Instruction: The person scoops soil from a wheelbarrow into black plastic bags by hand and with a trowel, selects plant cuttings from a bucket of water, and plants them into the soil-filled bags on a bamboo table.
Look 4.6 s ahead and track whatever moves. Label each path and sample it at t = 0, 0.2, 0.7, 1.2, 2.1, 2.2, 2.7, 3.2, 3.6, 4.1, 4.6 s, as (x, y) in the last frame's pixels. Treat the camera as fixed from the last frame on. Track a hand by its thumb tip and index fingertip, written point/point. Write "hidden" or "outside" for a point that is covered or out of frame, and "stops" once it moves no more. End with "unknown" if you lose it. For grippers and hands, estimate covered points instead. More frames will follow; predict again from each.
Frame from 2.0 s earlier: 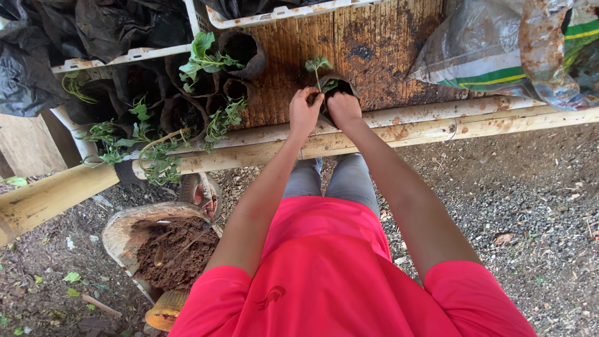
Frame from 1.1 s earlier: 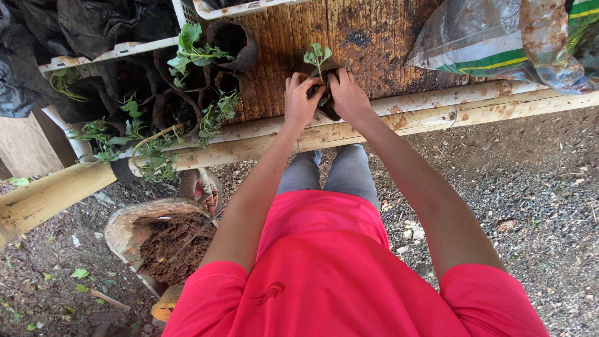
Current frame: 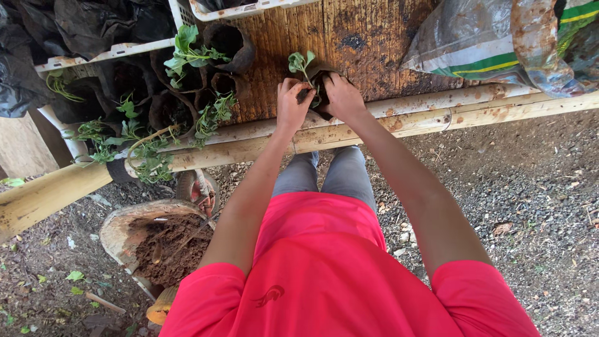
leafy green plant cutting: (303, 68) (306, 70) (310, 66) (318, 65) (316, 79) (315, 80) (317, 78) stops
left hand: (313, 92)/(308, 87) (315, 93)/(310, 89) (316, 94)/(312, 88) (318, 94)/(315, 90) (321, 98)/(319, 93) (322, 98)/(318, 94) (321, 100)/(317, 95) (321, 98)/(318, 94) (319, 98)/(316, 90) (321, 99)/(319, 93) (323, 100)/(321, 92)
right hand: (325, 108)/(327, 81) (325, 96)/(323, 84) (337, 98)/(336, 91) (334, 102)/(332, 95) (331, 96)/(330, 94) (331, 96)/(329, 93) (335, 95)/(333, 90) (332, 98)/(330, 94) (334, 97)/(329, 92) (330, 97)/(326, 93) (335, 99)/(329, 89)

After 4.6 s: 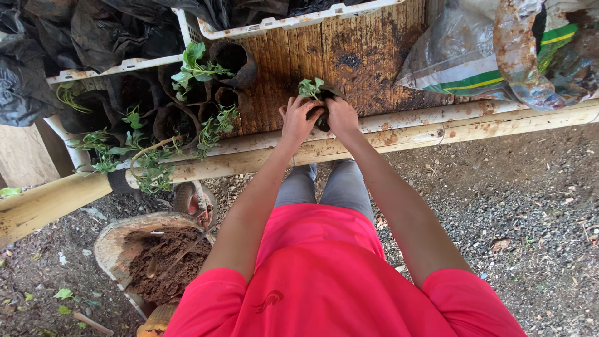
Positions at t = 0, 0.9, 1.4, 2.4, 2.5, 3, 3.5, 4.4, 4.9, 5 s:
leafy green plant cutting: (312, 90) (312, 86) (320, 106) stops
left hand: (321, 113)/(319, 106) (307, 115)/(305, 109) (307, 119)/(307, 110) (341, 102)/(341, 83) (343, 100)/(342, 82) (359, 97)/(358, 80) (341, 138)/(331, 118) (227, 313)/(198, 323) (215, 333)/outside (209, 334)/outside
right hand: (333, 113)/(327, 103) (334, 115)/(339, 109) (331, 111)/(329, 103) (368, 93)/(359, 83) (370, 95)/(360, 85) (396, 97)/(388, 87) (367, 113)/(359, 97) (204, 310)/(186, 314) (196, 321)/(177, 330) (183, 321)/(166, 330)

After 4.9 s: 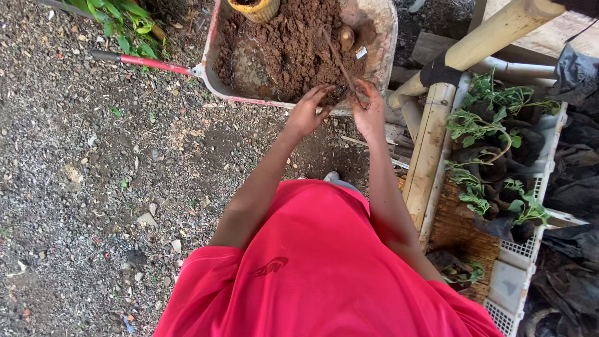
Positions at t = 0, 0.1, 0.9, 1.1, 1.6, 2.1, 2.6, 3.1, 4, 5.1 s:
pointed trowel with wooden handle: (345, 38) (345, 38) (345, 38) (345, 38) (345, 38) (345, 38) (346, 46) (339, 42) outside outside
long thin-handled metal hoe: (342, 67) (342, 67) (342, 67) (342, 67) (342, 67) (342, 67) (345, 82) (338, 84) (383, 28) outside
left hand: (331, 109)/(333, 86) (335, 105)/(337, 80) (337, 67)/(338, 45) (335, 38)/(335, 24) outside (345, 30)/(342, 28) (352, 56)/(344, 59) (342, 55)/(341, 57) outside outside/(343, 3)
right hand: (352, 98)/(357, 79) (362, 89)/(364, 69) (374, 50)/(377, 30) (372, 13)/outside outside (361, 36)/(360, 29) (336, 71)/(335, 73) (334, 82)/(329, 86) (386, 23)/(378, 27) outside

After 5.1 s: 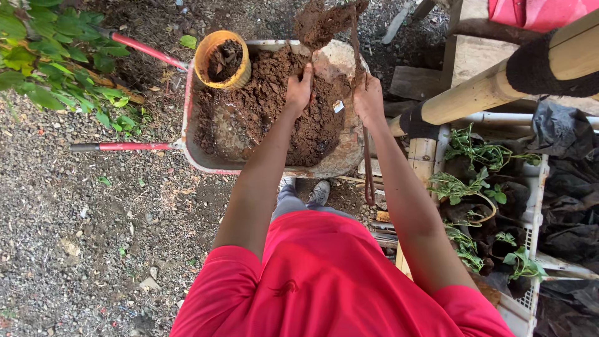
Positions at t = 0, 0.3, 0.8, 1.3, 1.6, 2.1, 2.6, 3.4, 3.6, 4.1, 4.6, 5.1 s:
pointed trowel with wooden handle: (314, 33) (316, 44) (298, 42) (307, 41) (313, 49) (313, 59) (314, 44) (310, 54) (308, 49) (304, 43) (298, 65) (293, 46)
long thin-handled metal hoe: (362, 94) (352, 92) (327, 70) (340, 81) (338, 71) (352, 69) (347, 80) (325, 73) (328, 66) (333, 81) (338, 60) (333, 86)
left hand: (310, 65)/(311, 81) (312, 74)/(313, 85) (298, 78)/(301, 86) (303, 68)/(299, 74) (305, 82)/(301, 88) (297, 95)/(290, 88) (308, 73)/(301, 76) (302, 94)/(302, 98) (297, 95)/(297, 93) (297, 77)/(288, 77) (290, 98)/(285, 100) (288, 80)/(282, 82)
right hand: (358, 82)/(352, 85) (353, 76)/(350, 84) (325, 61)/(335, 50) (342, 81)/(346, 71) (337, 51)/(340, 47) (354, 50)/(353, 64) (348, 80)/(350, 88) (324, 57)/(326, 69) (325, 50)/(325, 59) (336, 78)/(333, 88) (340, 45)/(339, 56) (333, 83)/(331, 97)

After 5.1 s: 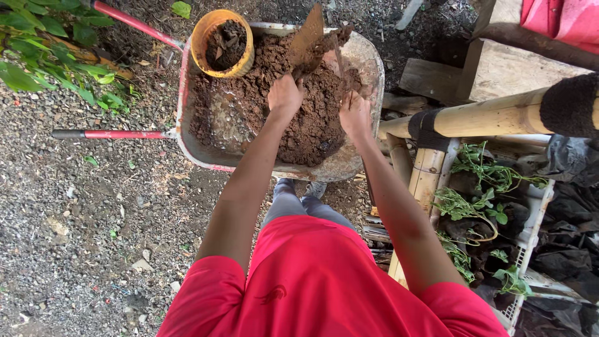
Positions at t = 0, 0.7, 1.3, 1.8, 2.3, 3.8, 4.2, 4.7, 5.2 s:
pointed trowel with wooden handle: (306, 45) (322, 58) (299, 51) (321, 40) (295, 58) (286, 90) (329, 67) (344, 79) (352, 96)
long thin-handled metal hoe: (350, 103) (348, 82) (358, 91) (359, 90) (344, 74) (340, 144) (346, 148) stops
left hand: (299, 84)/(291, 85) (311, 103)/(302, 104) (279, 94)/(300, 92) (296, 73)/(318, 73) (273, 94)/(293, 96) (286, 125)/(281, 122) (326, 122)/(319, 108) (321, 117)/(320, 102) (317, 131)/(317, 117)
right hand: (347, 93)/(344, 107) (344, 54)/(342, 65) (358, 72)/(355, 82) (361, 73)/(355, 81) (347, 46)/(343, 54) (322, 124)/(318, 121) (326, 110)/(324, 109) (352, 129)/(359, 111) (356, 142)/(352, 137)

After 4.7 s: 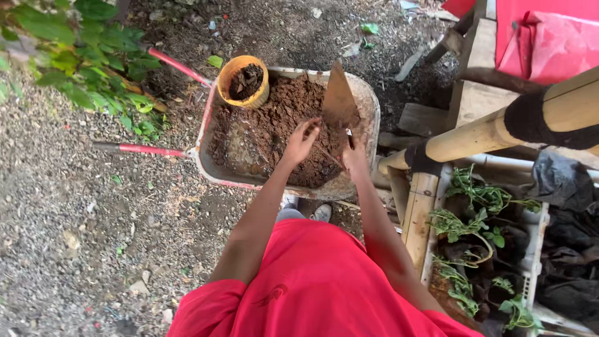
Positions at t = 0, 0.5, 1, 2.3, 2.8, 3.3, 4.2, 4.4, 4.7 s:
pointed trowel with wooden handle: (339, 103) (345, 115) (346, 126) outside outside outside outside outside outside
left hand: (317, 129)/(318, 120) (314, 143)/(315, 132) (315, 144)/(315, 136) outside outside outside outside outside outside
right hand: (346, 144)/(353, 131) (349, 155)/(346, 152) (341, 166)/(342, 163) outside outside outside outside outside outside

